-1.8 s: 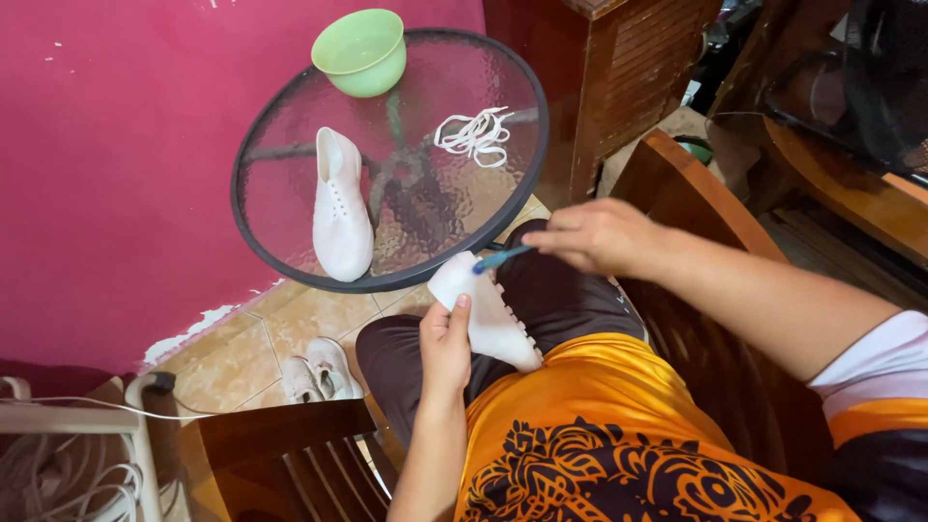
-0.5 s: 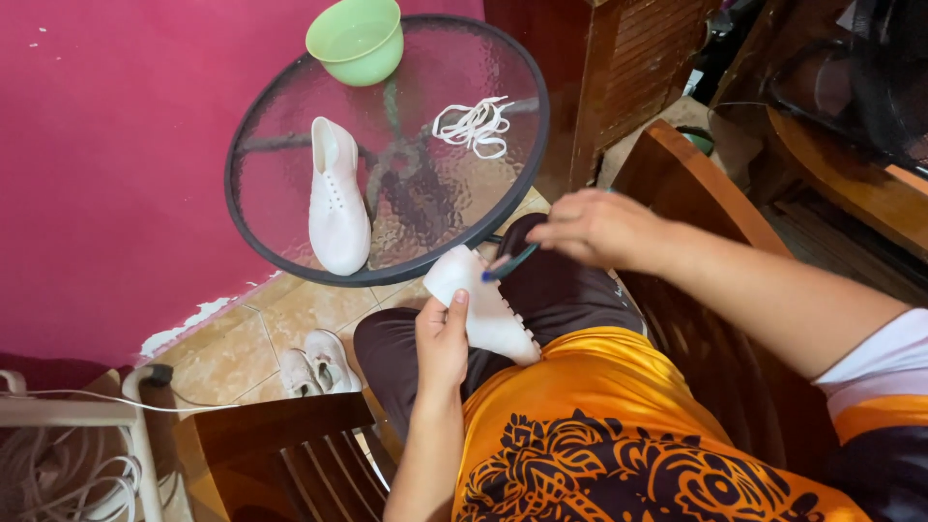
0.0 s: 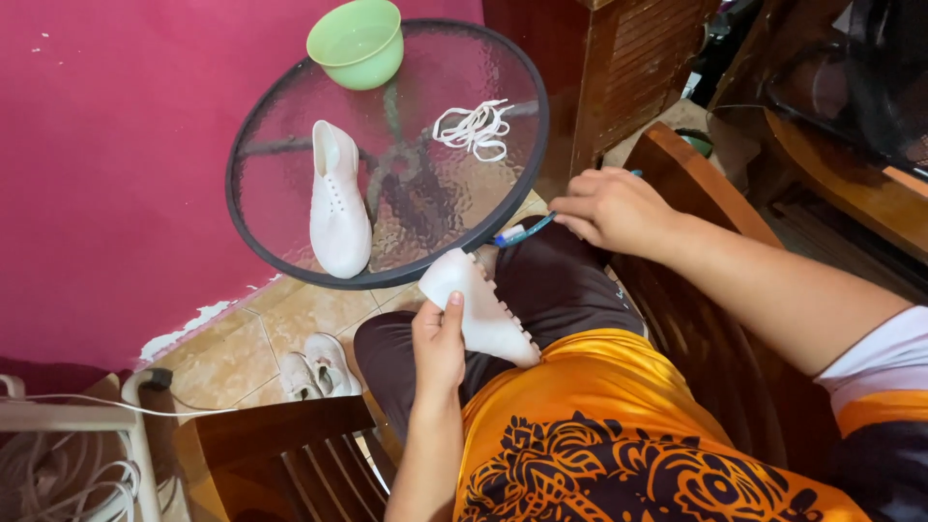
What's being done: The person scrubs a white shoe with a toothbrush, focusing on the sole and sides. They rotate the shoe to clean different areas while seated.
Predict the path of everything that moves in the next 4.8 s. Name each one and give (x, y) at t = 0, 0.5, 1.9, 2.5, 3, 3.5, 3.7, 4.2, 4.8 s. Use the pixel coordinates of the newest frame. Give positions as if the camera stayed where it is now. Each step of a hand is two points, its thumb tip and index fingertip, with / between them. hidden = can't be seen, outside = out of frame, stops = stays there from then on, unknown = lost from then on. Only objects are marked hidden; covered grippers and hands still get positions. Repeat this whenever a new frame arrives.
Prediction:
white cleated shoe: (480, 310) (480, 311) (474, 307) (477, 308) (474, 301) (463, 300) (464, 302) (450, 292) (433, 289)
blue toothbrush: (542, 223) (532, 226) (511, 289) (530, 236) (531, 236) (510, 264) (505, 270) (500, 283) (517, 266)
left hand: (458, 292)/(469, 284) (461, 293)/(470, 285) (451, 289)/(460, 279) (456, 288)/(467, 281) (470, 296)/(475, 289) (454, 287)/(460, 278) (459, 289)/(467, 281) (425, 284)/(426, 272) (389, 281)/(391, 270)
right hand: (557, 215)/(552, 210) (550, 222)/(542, 215) (528, 276)/(523, 269) (547, 230)/(535, 225) (550, 233)/(538, 225) (530, 256)/(516, 251) (526, 264)/(514, 258) (524, 272)/(507, 261) (529, 325)/(489, 266)

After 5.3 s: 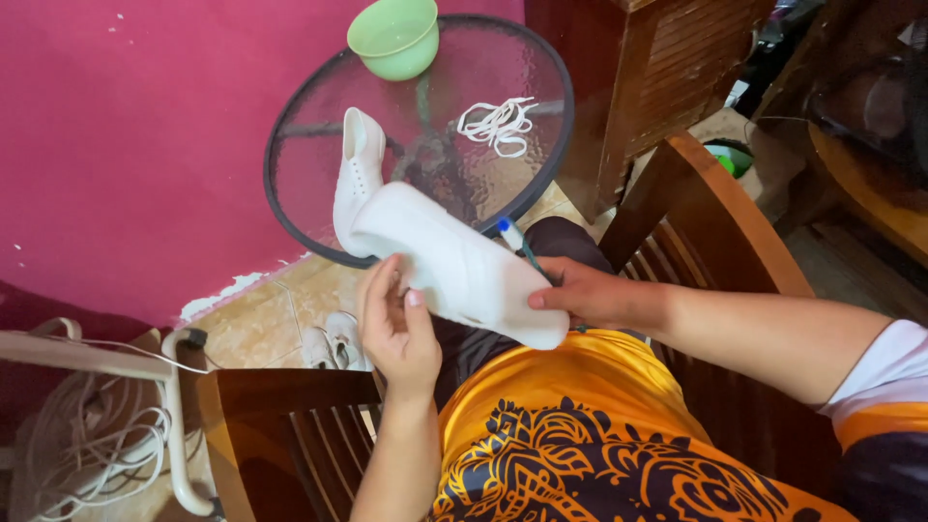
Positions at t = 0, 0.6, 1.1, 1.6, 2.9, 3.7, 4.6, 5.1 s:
white cleated shoe: (457, 267) (444, 262) (476, 273) (476, 276) (484, 279) (456, 269) (453, 265) (440, 264)
blue toothbrush: (531, 261) (526, 213) (513, 238) (503, 256) (528, 219) (497, 282) (529, 219) (519, 230)
left hand: (412, 292)/(392, 258) (460, 289)/(442, 255) (479, 287)/(461, 259) (485, 294)/(464, 265) (490, 293)/(466, 264) (472, 289)/(438, 267) (475, 292)/(424, 262) (474, 290)/(416, 266)
right hand: (522, 301)/(503, 279) (554, 230)/(528, 220) (549, 241)/(535, 233) (542, 253)/(529, 244) (557, 226)/(550, 216) (539, 278)/(526, 271) (557, 226)/(541, 222) (548, 240)/(534, 232)

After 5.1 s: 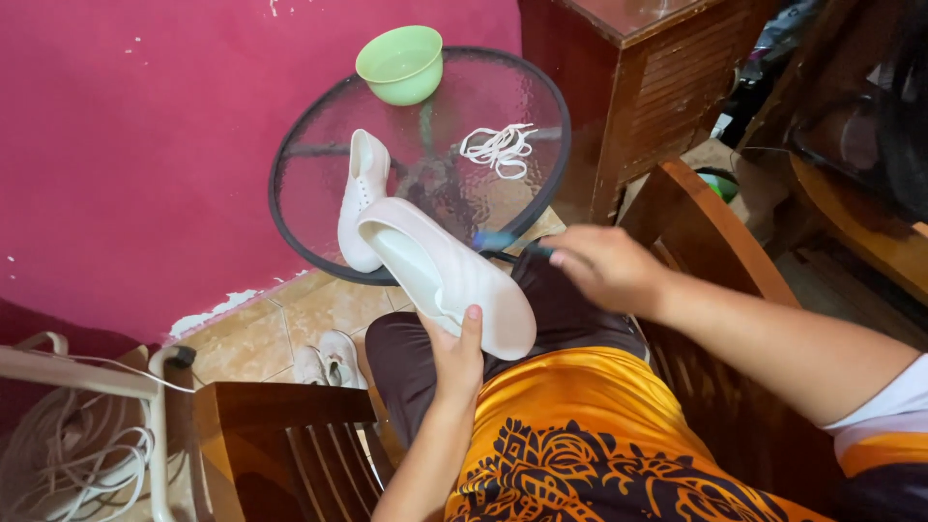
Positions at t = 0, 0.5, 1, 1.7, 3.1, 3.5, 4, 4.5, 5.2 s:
white cleated shoe: (447, 278) (442, 281) (439, 280) (416, 286) (419, 284) (442, 265) (436, 299) (490, 311) (502, 314)
blue toothbrush: (525, 246) (510, 274) (511, 285) (508, 294) (535, 253) (532, 256) (516, 261) (516, 350) (508, 348)
left hand: (480, 304)/(422, 280) (471, 301)/(420, 277) (464, 300)/(416, 279) (443, 306)/(393, 291) (441, 302)/(392, 287) (422, 315)/(408, 266) (401, 303)/(464, 280) (469, 300)/(501, 302) (481, 306)/(501, 282)
right hand: (552, 256)/(539, 249) (539, 280)/(530, 270) (546, 284)/(535, 276) (545, 289)/(537, 284) (538, 281)/(530, 253) (523, 311)/(506, 271) (536, 272)/(526, 281) (542, 337)/(546, 325) (537, 340)/(539, 331)

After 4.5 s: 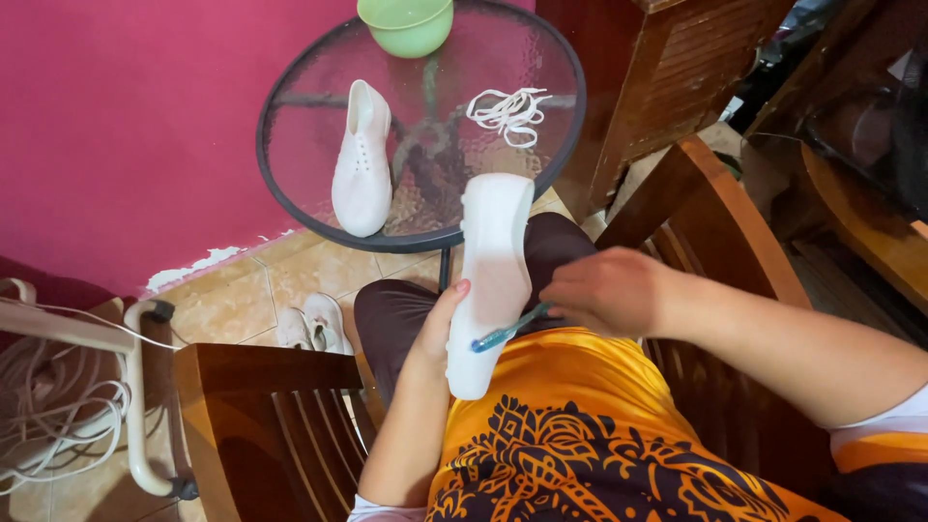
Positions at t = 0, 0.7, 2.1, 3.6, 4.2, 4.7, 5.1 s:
white cleated shoe: (490, 283) (502, 287) (498, 293) (481, 285) (471, 273) (505, 293) (493, 290)
blue toothbrush: (516, 325) (511, 324) (555, 225) (551, 247) (567, 197) (556, 287) (571, 280)
left hand: (469, 270)/(501, 274) (482, 277)/(503, 253) (470, 291)/(497, 259) (451, 277)/(472, 246) (421, 286)/(499, 254) (481, 309)/(512, 274) (459, 291)/(521, 291)
right hand: (544, 314)/(549, 302) (543, 318)/(543, 308) (587, 231)/(600, 220) (587, 236)/(590, 237) (599, 203)/(594, 192) (573, 287)/(597, 288) (605, 270)/(595, 273)

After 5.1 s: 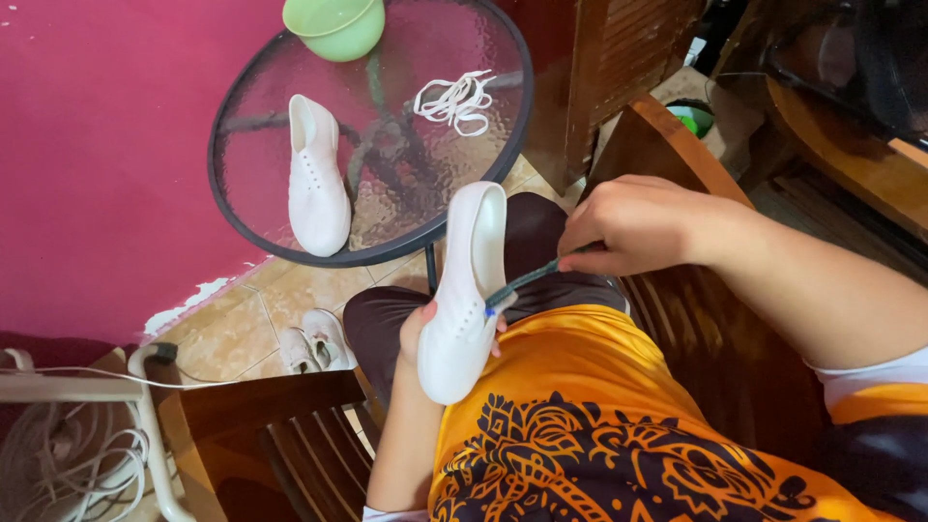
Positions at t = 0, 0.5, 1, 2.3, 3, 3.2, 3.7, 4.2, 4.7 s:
white cleated shoe: (464, 294) (457, 296) (481, 294) (474, 293) (454, 283) (463, 284) (470, 289) (493, 303) (493, 306)
blue toothbrush: (534, 276) (510, 256) (545, 216) (547, 192) (531, 252) (525, 224) (534, 270) (542, 283) (539, 284)
left hand: (430, 302)/(493, 291) (408, 297)/(490, 288) (463, 310)/(483, 262) (441, 290)/(490, 275) (418, 279)/(472, 270) (435, 296)/(466, 273) (441, 295)/(471, 269) (455, 302)/(521, 305) (445, 305)/(513, 312)
right hand: (565, 261)/(557, 264) (543, 252)/(566, 246) (585, 206)/(593, 206) (580, 189)/(593, 200) (555, 242)/(539, 250) (553, 224)/(540, 233) (543, 266)/(527, 272) (542, 295)/(520, 297) (539, 297)/(515, 294)

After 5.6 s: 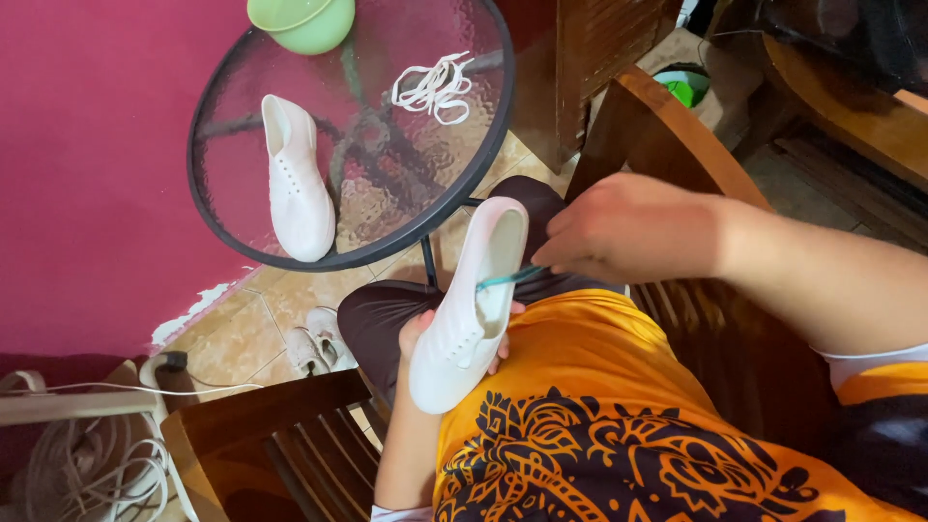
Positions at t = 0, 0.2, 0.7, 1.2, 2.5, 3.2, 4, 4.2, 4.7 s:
white cleated shoe: (468, 307) (473, 306) (471, 308) (471, 299) (471, 307) (451, 293) (471, 290) (462, 287) (457, 282)
blue toothbrush: (519, 276) (525, 286) (511, 334) (503, 303) (538, 256) (500, 233) (539, 173) (511, 183) (501, 202)
left hand: (418, 303)/(524, 298) (424, 300)/(522, 304) (425, 321)/(495, 302) (424, 303)/(498, 320) (425, 297)/(510, 317) (410, 296)/(485, 264) (440, 307)/(470, 264) (441, 296)/(454, 249) (420, 295)/(458, 259)
right hand: (548, 266)/(573, 267) (574, 261)/(598, 273) (512, 341)/(520, 341) (530, 292)/(522, 301) (556, 275)/(540, 256) (526, 229)/(538, 220) (578, 168)/(608, 176) (555, 187)/(553, 183) (564, 210)/(536, 202)

